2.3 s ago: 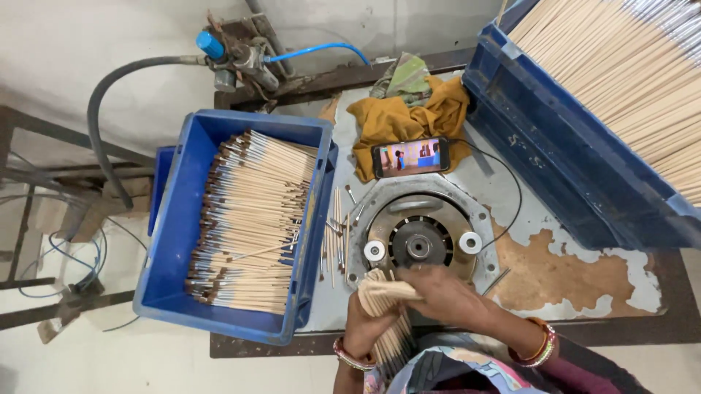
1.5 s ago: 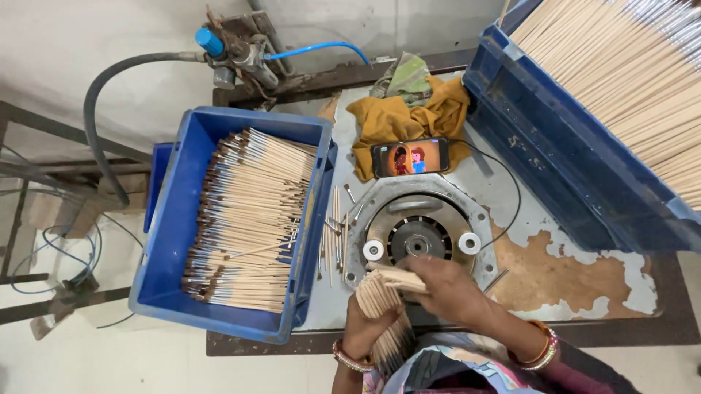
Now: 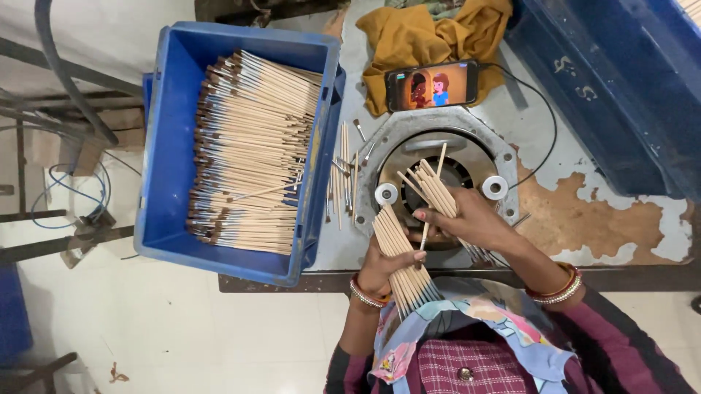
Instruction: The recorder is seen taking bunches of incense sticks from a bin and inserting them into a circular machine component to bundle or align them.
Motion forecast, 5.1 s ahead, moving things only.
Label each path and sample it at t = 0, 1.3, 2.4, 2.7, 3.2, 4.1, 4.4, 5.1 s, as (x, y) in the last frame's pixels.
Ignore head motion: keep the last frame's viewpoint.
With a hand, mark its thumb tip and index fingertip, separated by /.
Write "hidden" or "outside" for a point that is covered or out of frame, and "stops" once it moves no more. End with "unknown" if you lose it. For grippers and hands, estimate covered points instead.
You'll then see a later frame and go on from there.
large bunch of wooden brush sticks: (403, 263) (372, 262) (396, 263) (403, 263) (383, 270) (380, 269) stops
small bunch of wooden brush sticks: (447, 208) (560, 210) hidden hidden hidden hidden hidden hidden
small bunch of wooden brush sticks: hidden hidden hidden (424, 254) (443, 192) (442, 186) (441, 188) (439, 195)
left hand: (419, 255)/(406, 232) (371, 244)/(369, 237) (417, 263)/(407, 231) (419, 269)/(414, 236) (380, 243)/(381, 237) (377, 243)/(380, 237) (385, 255)/(381, 244) (378, 253)/(377, 245)
right hand: (418, 215)/(425, 206) (568, 212)/(545, 199) (440, 233)/(442, 227) (425, 246)/(429, 242) (444, 200)/(446, 188) (447, 193)/(438, 177) (435, 196)/(432, 191) (445, 198)/(436, 178)

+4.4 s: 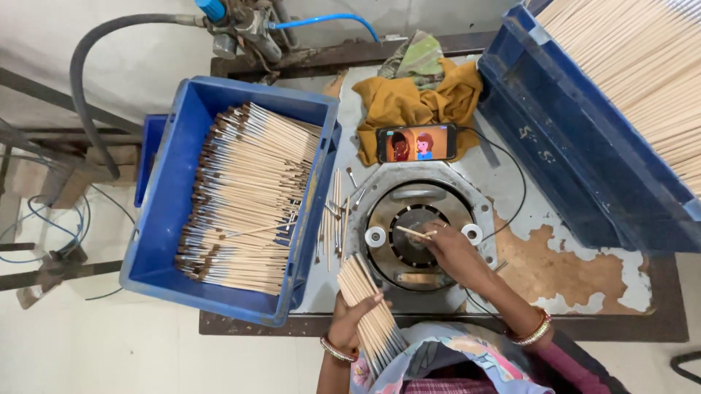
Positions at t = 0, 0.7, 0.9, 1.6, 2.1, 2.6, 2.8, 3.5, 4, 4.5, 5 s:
small bunch of wooden brush sticks: (432, 238) (430, 245) (436, 252) (428, 247) (443, 241) (426, 271) (428, 276) (410, 292) (428, 246) (453, 262) (428, 249)
left hand: (378, 302)/(373, 291) (371, 300)/(370, 292) (388, 302)/(383, 288) (375, 299)/(374, 291) (378, 291)/(378, 286) (389, 307)/(383, 288) (393, 304)/(387, 283) (395, 309)/(388, 285) (371, 296)/(373, 289) (393, 298)/(387, 282) (385, 300)/(382, 289)
right hand: (426, 245)/(423, 240) (435, 248)/(427, 229) (422, 252)/(417, 245) (432, 250)/(426, 241) (455, 249)/(448, 236) (425, 269)/(415, 255) (432, 294)/(424, 283) (412, 292)/(401, 274) (438, 247)/(430, 233) (437, 283)/(429, 271) (430, 249)/(420, 237)

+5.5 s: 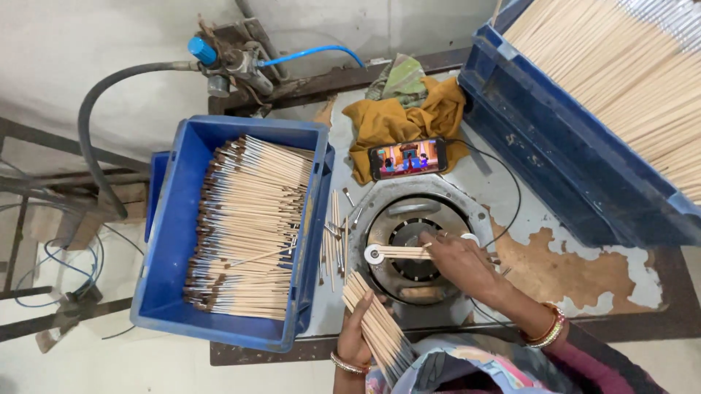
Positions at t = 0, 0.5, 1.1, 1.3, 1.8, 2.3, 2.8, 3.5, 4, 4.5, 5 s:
small bunch of wooden brush sticks: (427, 254) (409, 300) (421, 252) (407, 286) (430, 257) (470, 244) (446, 298) (430, 257) (406, 303) (425, 258) (451, 268)
left hand: (372, 295)/(373, 290) (400, 317)/(394, 297) (378, 309)/(380, 303) (396, 316)/(387, 296) (376, 309)/(376, 302) (385, 306)/(382, 299) (392, 320)/(384, 305) (383, 309)/(381, 301) (396, 322)/(388, 303) (370, 308)/(371, 301) (392, 307)/(388, 296)
right hand: (436, 253)/(424, 239) (413, 299)/(403, 281) (428, 256)/(417, 241) (408, 292)/(406, 269) (428, 255)/(421, 242) (455, 245)/(453, 259) (426, 314)/(425, 311) (438, 255)/(426, 243) (406, 301)/(391, 280) (430, 258)/(420, 239) (429, 293)/(424, 277)

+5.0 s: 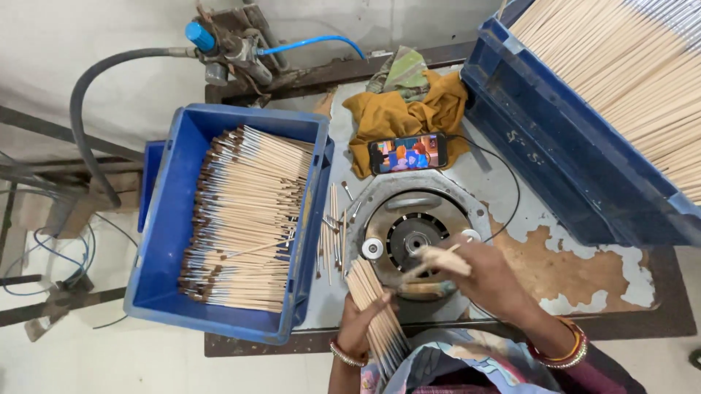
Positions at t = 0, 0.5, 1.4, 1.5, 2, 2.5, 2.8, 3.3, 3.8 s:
small bunch of wooden brush sticks: (451, 263) (424, 251) (419, 267) (407, 296) (421, 252) (437, 258) (448, 257) (487, 236) (421, 250)
left hand: (390, 301)/(386, 290) (381, 308)/(378, 298) (390, 306)/(384, 290) (399, 311)/(393, 291) (375, 305)/(374, 298) (400, 312)/(394, 291) (394, 309)/(388, 297) (377, 294)/(373, 290) (377, 309)/(376, 299)
right hand: (429, 287)/(424, 271) (428, 256)/(416, 233) (417, 272)/(413, 248) (404, 298)/(404, 281) (430, 251)/(418, 231) (433, 268)/(427, 254) (443, 276)/(435, 253) (470, 240)/(473, 227) (429, 254)/(421, 242)

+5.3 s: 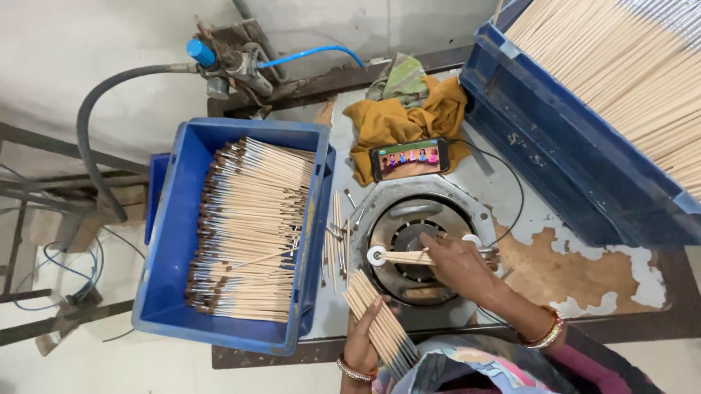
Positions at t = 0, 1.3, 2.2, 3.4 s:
small bunch of wooden brush sticks: (427, 258) (417, 303) (429, 294) (436, 269)
left hand: (379, 302)/(380, 296) (407, 316)/(401, 295) (400, 311)/(393, 293) (408, 314)/(398, 299)
right hand: (436, 260)/(423, 235) (414, 314)/(412, 302) (434, 302)/(423, 289) (410, 274)/(415, 268)

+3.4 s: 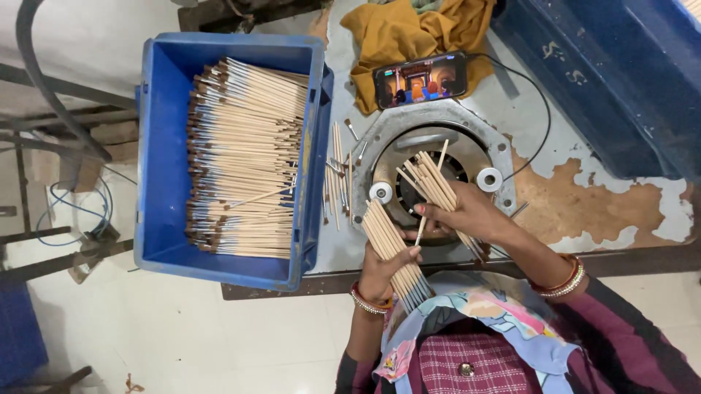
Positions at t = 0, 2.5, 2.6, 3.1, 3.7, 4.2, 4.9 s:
large bunch of wooden brush sticks: (394, 255) (220, 190) (222, 203) (242, 143) (233, 187) (202, 191) (186, 202)
left hand: (414, 251)/(404, 235) (227, 190)/(208, 171) (227, 188)/(223, 168) (257, 122)/(259, 105) (265, 179)/(253, 161) (217, 173)/(197, 170) (165, 181)/(170, 179)

